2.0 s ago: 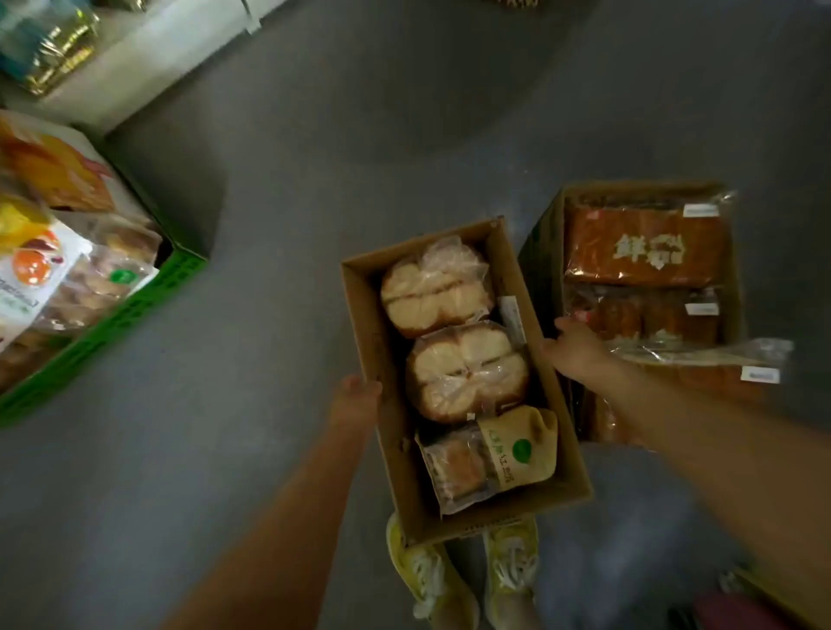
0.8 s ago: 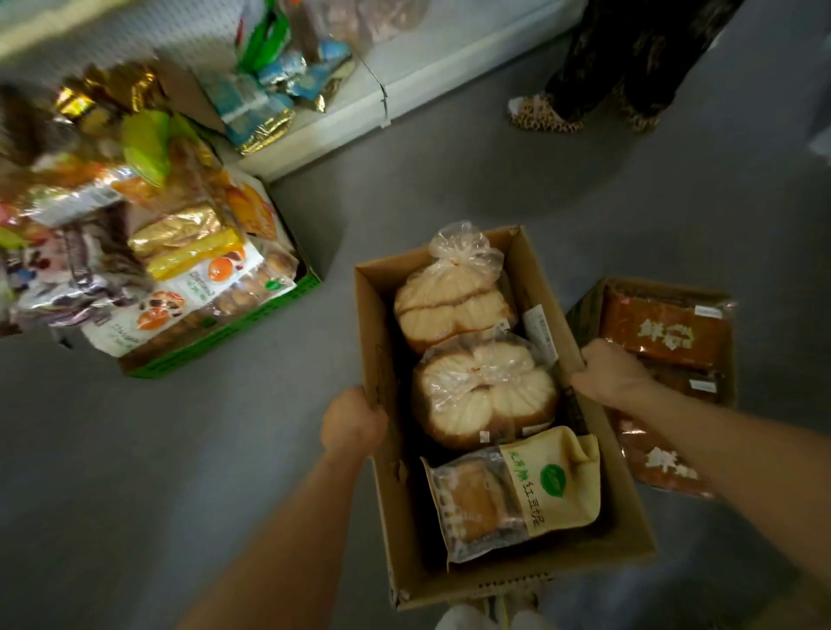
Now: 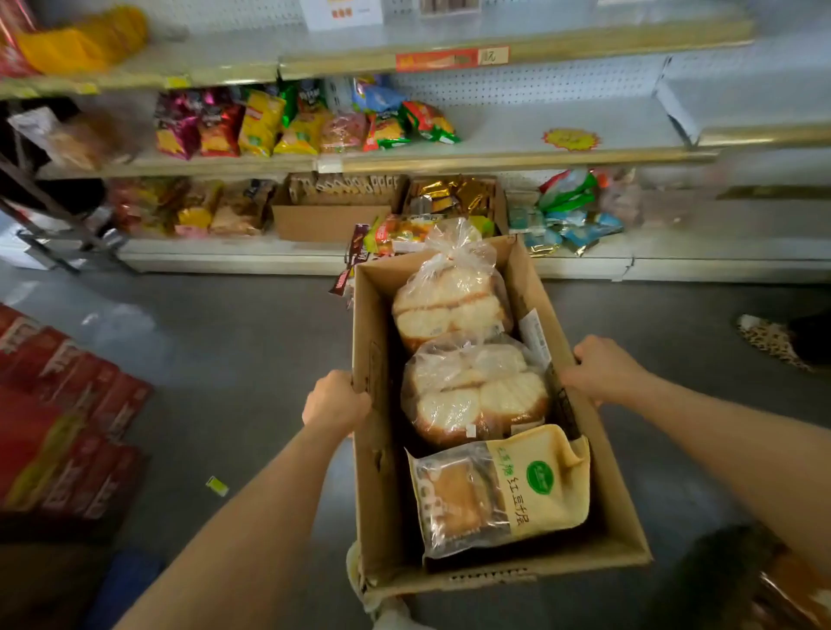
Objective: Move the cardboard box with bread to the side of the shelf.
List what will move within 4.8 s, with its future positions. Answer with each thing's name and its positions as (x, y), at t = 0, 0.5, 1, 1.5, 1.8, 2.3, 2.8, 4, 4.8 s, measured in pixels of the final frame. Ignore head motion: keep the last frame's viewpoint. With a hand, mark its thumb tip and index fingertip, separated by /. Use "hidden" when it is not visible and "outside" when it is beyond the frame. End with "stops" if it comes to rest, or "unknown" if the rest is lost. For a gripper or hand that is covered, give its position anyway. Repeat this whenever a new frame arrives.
cardboard box of round breads: (483, 409) (285, 339) (245, 272) (252, 262) (271, 278) (302, 304) (310, 309) (166, 173) hidden
left hand: (356, 396)/(362, 402) (181, 329)/(185, 330) (164, 261)/(162, 262) (195, 244)/(190, 245) (226, 255)/(224, 257) (263, 289)/(258, 286) (274, 297)/(273, 298) (227, 57)/(244, 70) (494, 247)/(495, 263)
right hand: (574, 376)/(580, 387) (346, 302)/(346, 297) (285, 239)/(287, 238) (289, 239)/(283, 237) (302, 261)/(298, 260) (328, 290)/(329, 296) (330, 299)/(336, 303) (268, 99)/(271, 106) (598, 629)/(572, 560)

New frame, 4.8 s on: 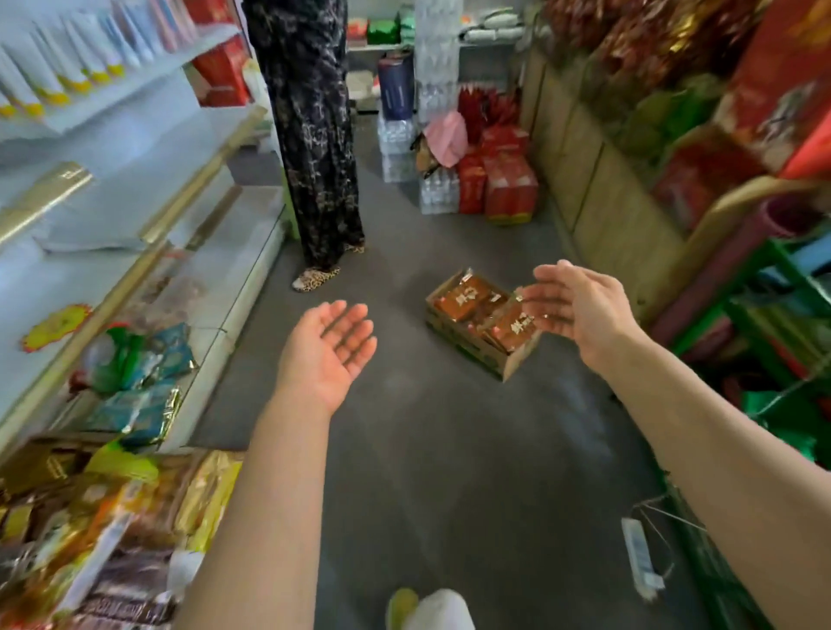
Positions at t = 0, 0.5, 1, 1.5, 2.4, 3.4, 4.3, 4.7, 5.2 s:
cardboard box of brown bread packs: (484, 325) (484, 325) (484, 325) (484, 325) (482, 323) (479, 282) (434, 271) (380, 390) outside
clear pack of brown bread rolls: (514, 325) (514, 325) (514, 325) (514, 325) (514, 323) (513, 278) (499, 244) (457, 338) (309, 566)
clear pack of golden-brown bread rolls: (487, 312) (487, 312) (487, 312) (487, 312) (487, 314) (481, 270) (440, 255) (383, 376) outside
left hand: (331, 306)/(349, 305) (420, 199)/(430, 200) (438, 197)/(443, 198) (458, 247)/(459, 250) (461, 331)/(459, 329) (448, 289)/(450, 295) (422, 309)/(436, 315) (392, 480)/(405, 477) outside
right hand: (558, 264)/(534, 277) (544, 174)/(532, 186) (521, 179)/(516, 185) (501, 220)/(500, 226) (503, 296)/(501, 298) (501, 253)/(504, 249) (431, 220)/(434, 216) (355, 319)/(358, 310) (136, 572)/(118, 554)

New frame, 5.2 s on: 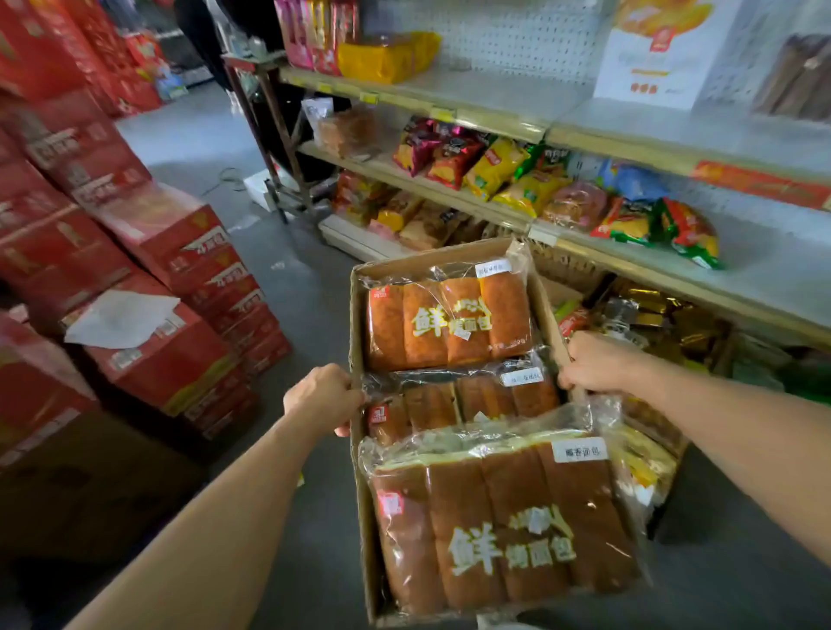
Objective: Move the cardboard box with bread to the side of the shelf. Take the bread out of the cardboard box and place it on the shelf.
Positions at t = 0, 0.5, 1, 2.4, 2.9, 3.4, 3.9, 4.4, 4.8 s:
cardboard box of brown bread packs: (474, 416) (339, 275) (281, 203) (283, 211) (297, 234) (299, 240) (292, 226) stops
clear pack of brown bread rolls: (500, 517) (359, 318) (290, 228) (301, 222) (316, 244) stops
clear pack of golden-brown bread rolls: (461, 403) (338, 277) (286, 211) (293, 231) (307, 252) (309, 258) stops
left hand: (357, 392)/(354, 412) (259, 273)/(258, 286) (218, 206)/(219, 213) (256, 227)/(255, 234) (274, 252)/(273, 257) (277, 257)/(277, 262) (275, 248)/(281, 252) (296, 250)/(301, 255) (291, 252)/(301, 263)
right hand: (563, 387)/(581, 378) (399, 249)/(403, 237) (326, 184)/(328, 177) (306, 201)/(309, 201) (318, 224)/(319, 221) (320, 230)/(322, 228) (319, 216)/(326, 227) (319, 220)/(323, 230) (320, 226)/(323, 235)

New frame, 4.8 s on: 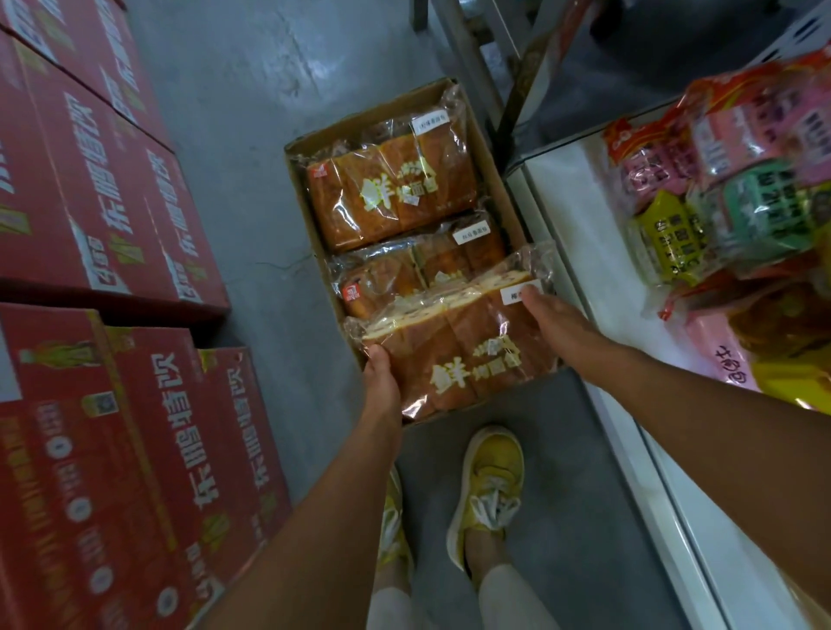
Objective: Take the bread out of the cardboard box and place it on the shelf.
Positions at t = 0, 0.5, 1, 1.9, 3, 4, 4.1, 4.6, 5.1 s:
clear pack of brown bread rolls: (461, 344) (464, 349) (519, 93) hidden hidden hidden hidden hidden hidden
right hand: (523, 282)/(510, 298) (550, 268)/(556, 299) unknown

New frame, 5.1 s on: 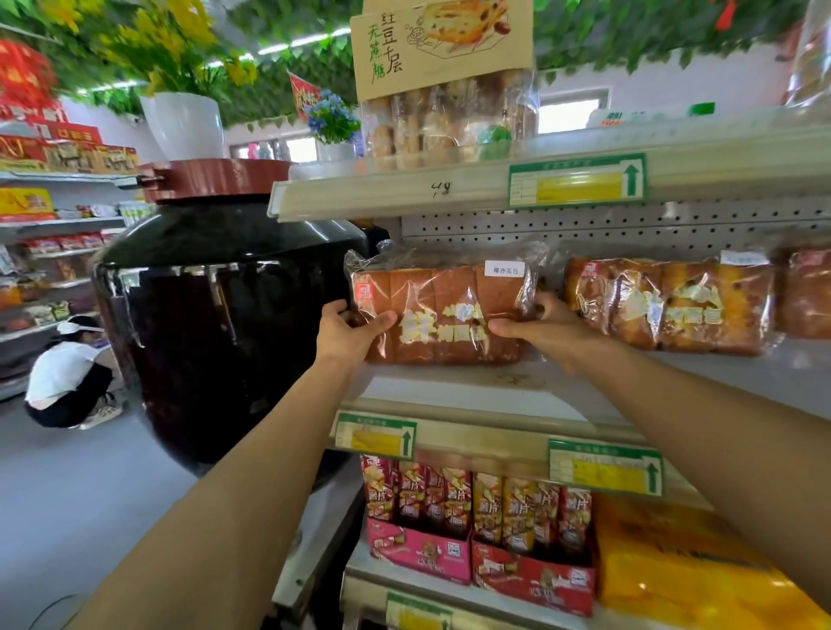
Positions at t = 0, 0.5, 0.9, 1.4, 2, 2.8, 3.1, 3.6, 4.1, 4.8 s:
left hand: (397, 313)/(345, 302) (369, 342)/(340, 332) (269, 500)/(275, 489) outside outside outside outside outside outside outside
right hand: (489, 327)/(518, 301) (465, 346)/(478, 326) (345, 492)/(337, 483) outside outside outside outside outside outside outside

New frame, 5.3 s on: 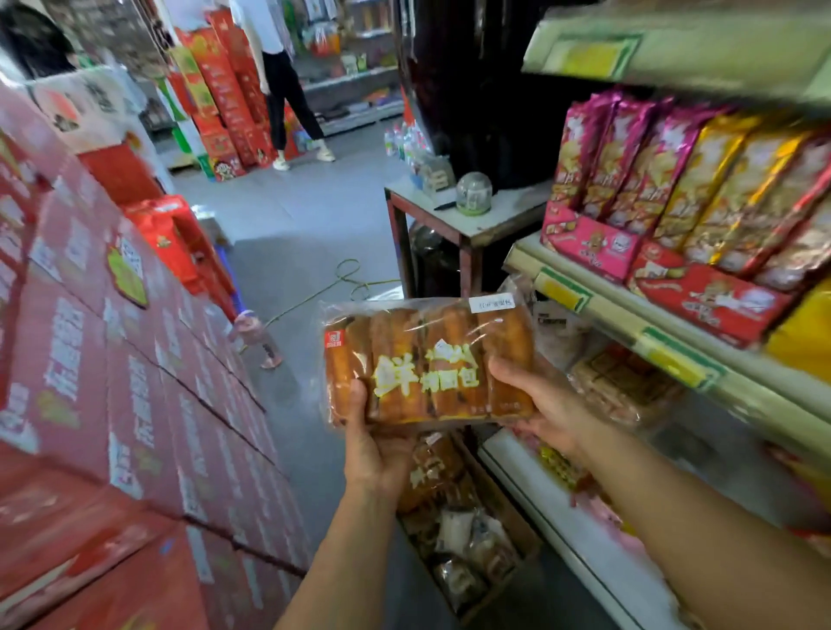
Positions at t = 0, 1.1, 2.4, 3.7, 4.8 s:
clear pack of golden-brown bread rolls: (428, 364) hidden outside outside hidden
left hand: (363, 383)/(387, 376) outside/(717, 311) outside outside outside

